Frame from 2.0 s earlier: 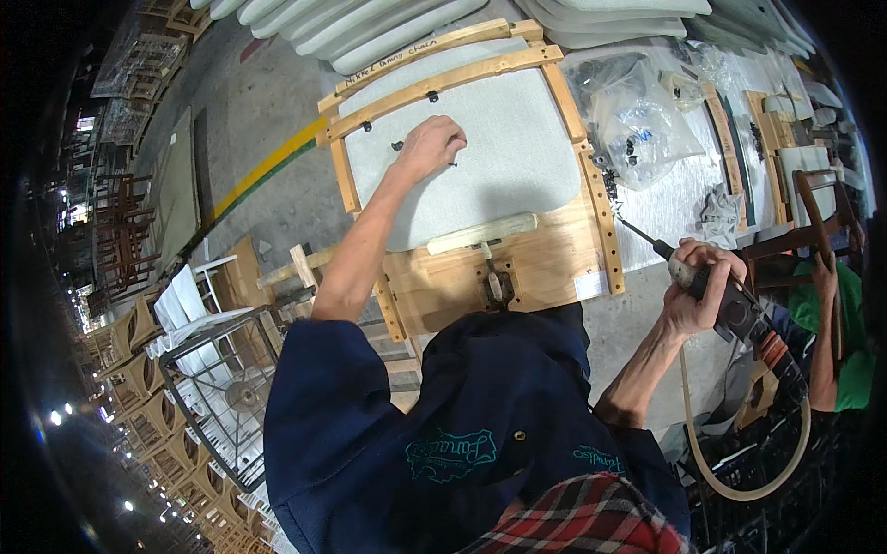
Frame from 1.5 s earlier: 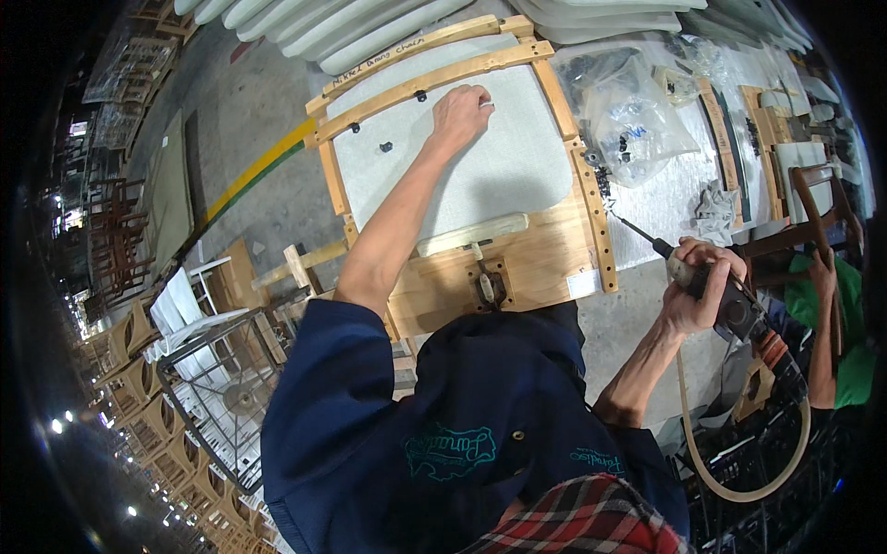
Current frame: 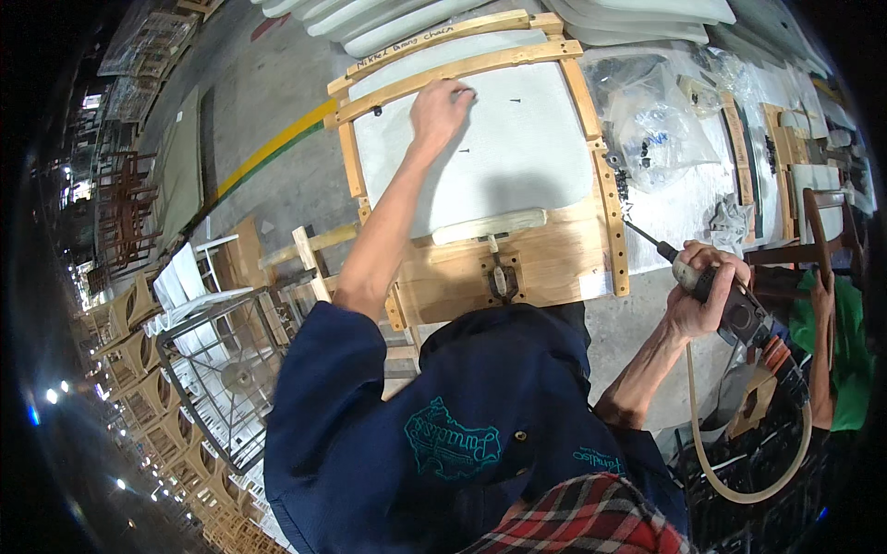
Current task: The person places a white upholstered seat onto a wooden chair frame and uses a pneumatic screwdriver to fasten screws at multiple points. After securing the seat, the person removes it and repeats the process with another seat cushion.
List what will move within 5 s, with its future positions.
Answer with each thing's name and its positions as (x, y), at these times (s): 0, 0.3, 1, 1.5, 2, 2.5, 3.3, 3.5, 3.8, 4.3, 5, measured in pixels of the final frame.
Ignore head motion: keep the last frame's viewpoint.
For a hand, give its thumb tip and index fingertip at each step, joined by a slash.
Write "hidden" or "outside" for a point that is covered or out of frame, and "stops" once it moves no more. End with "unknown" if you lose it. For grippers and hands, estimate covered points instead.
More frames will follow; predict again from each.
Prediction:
pneumatic screwdriver with hose: (726, 301) (731, 310) (735, 306) (727, 310) (639, 306) (619, 318) (623, 313) (630, 314) (630, 310) (620, 308) (632, 317)
left hand: (472, 96)/(463, 90) (519, 70)/(513, 66) (522, 69)/(512, 49) (467, 155)/(448, 130) (457, 192)/(438, 171) (452, 199)/(436, 175) stops
right hand: (727, 269)/(722, 259) (737, 279)/(733, 269) (738, 278)/(735, 266) (736, 285)/(726, 266) (671, 286)/(642, 276) (651, 297)/(618, 288) (652, 291)/(624, 292) (659, 293)/(632, 291) (660, 289)/(632, 288) (647, 285)/(619, 285) (660, 299)/(633, 296)

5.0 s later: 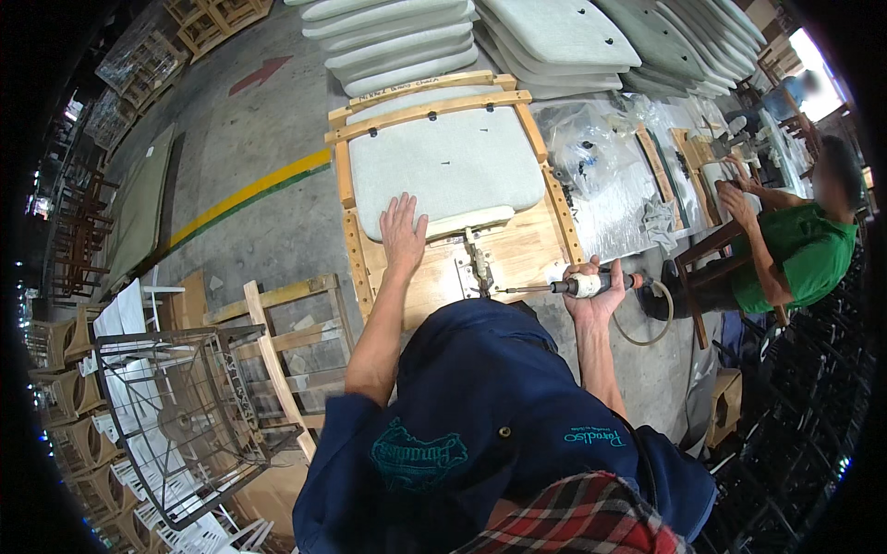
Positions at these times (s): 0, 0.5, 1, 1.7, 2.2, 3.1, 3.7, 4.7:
pneumatic screwdriver with hose: (600, 283) (597, 283) (595, 279) (597, 276) (599, 278) (603, 278) (607, 278) (629, 264)
right hand: (619, 261)/(597, 261) (615, 259)/(593, 258) (614, 256)/(593, 255) (616, 253)/(594, 251) (618, 255)/(596, 254) (623, 253)/(601, 253) (626, 254)/(603, 253) (650, 242)/(626, 239)

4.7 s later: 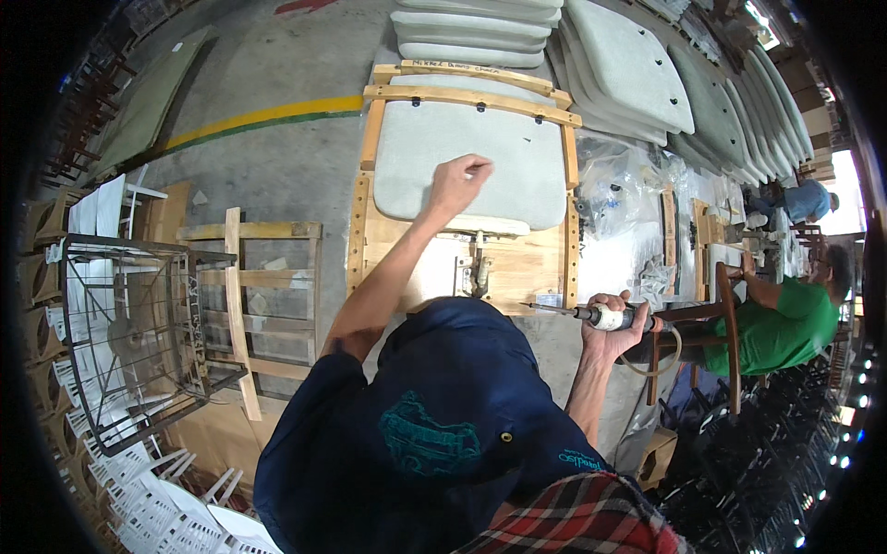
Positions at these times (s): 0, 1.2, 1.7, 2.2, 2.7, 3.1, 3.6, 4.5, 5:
pneumatic screwdriver with hose: (622, 319) (649, 325) (644, 322) (648, 306) (651, 288) (641, 228) (632, 182) (598, 137) (566, 97)
left hand: (491, 172)/(489, 165) outside outside (679, 365)/(682, 349) (481, 126)/(472, 107) (481, 120)/(469, 96) (478, 111)/(471, 97) stops
right hand: (648, 306)/(628, 295) (676, 315)/(660, 307) (671, 308)/(656, 299) (676, 317)/(659, 304) (672, 275)/(654, 260) (653, 217)/(633, 200) (644, 171)/(622, 157) (609, 123)/(591, 114) (558, 77)/(551, 79)

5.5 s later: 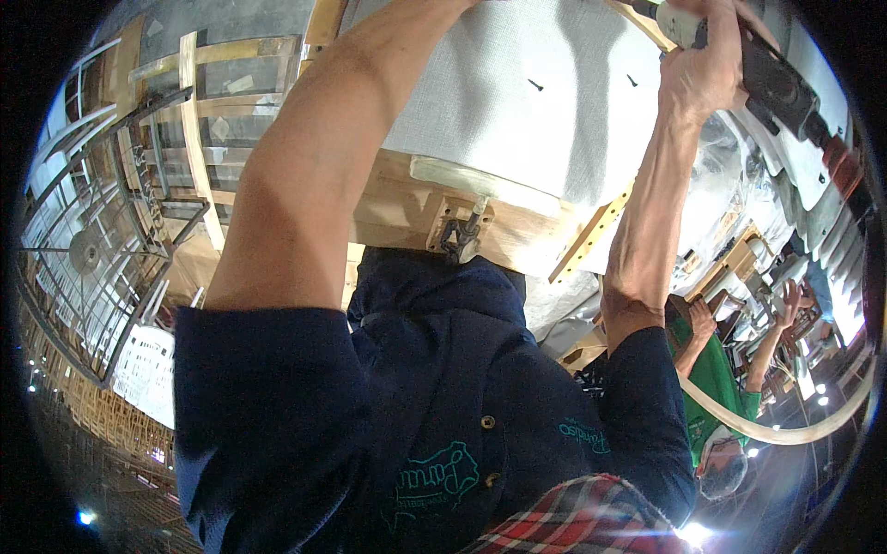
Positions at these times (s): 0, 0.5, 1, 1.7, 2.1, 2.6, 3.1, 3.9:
pneumatic screwdriver with hose: (755, 69) (763, 86) (757, 78) (757, 71) (755, 69) (742, 35) (740, 29) (735, 20)
right hand: (728, 8)/(733, 4) (750, 28)/(750, 20) (738, 20)/(738, 13) (737, 17)/(737, 10) (735, 16)/(735, 9) outside outside outside

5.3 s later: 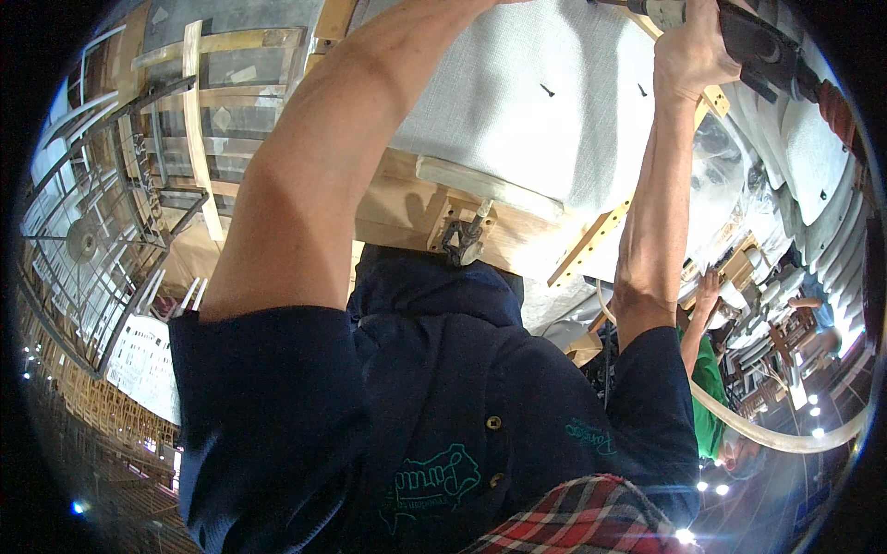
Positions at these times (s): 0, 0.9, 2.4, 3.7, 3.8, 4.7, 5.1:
pneumatic screwdriver with hose: (743, 37) (754, 86) (654, 390) (677, 342) (681, 340) (723, 327) (729, 307)
small black screw: (642, 89) (642, 89) hidden (636, 253) (647, 247) (716, 228) (719, 207)
left hand: outside outside (619, 188)/(607, 170) (628, 222)/(621, 225) (641, 216)/(636, 214) (652, 63)/(674, 29) (662, 68)/(679, 36)
right hand: outside (714, 25)/(712, 24) (670, 371)/(682, 359) (702, 346)/(706, 329) (705, 344)/(709, 327) (739, 305)/(742, 285) (744, 284)/(747, 267)

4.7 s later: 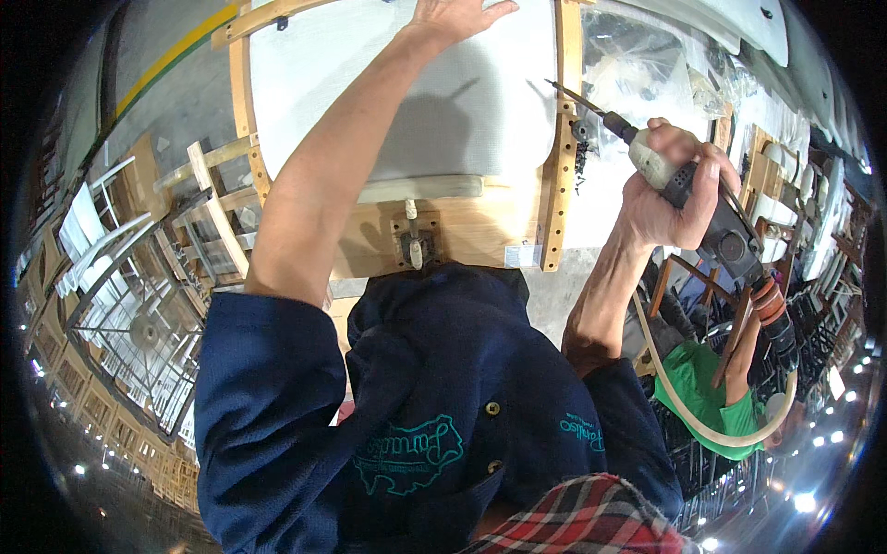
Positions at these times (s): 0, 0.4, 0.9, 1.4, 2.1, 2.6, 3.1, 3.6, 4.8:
pneumatic screwdriver with hose: (707, 215) (706, 187) (680, 110) (661, 57) outside outside outside (669, 22) outside
small black screw: (550, 83) (557, 59) (519, 5) hidden hidden hidden hidden hidden hidden
right hand: (710, 172)/(700, 145) (706, 145)/(701, 123) (677, 68)/(666, 55) (650, 10)/(654, 7) outside outside outside outside outside

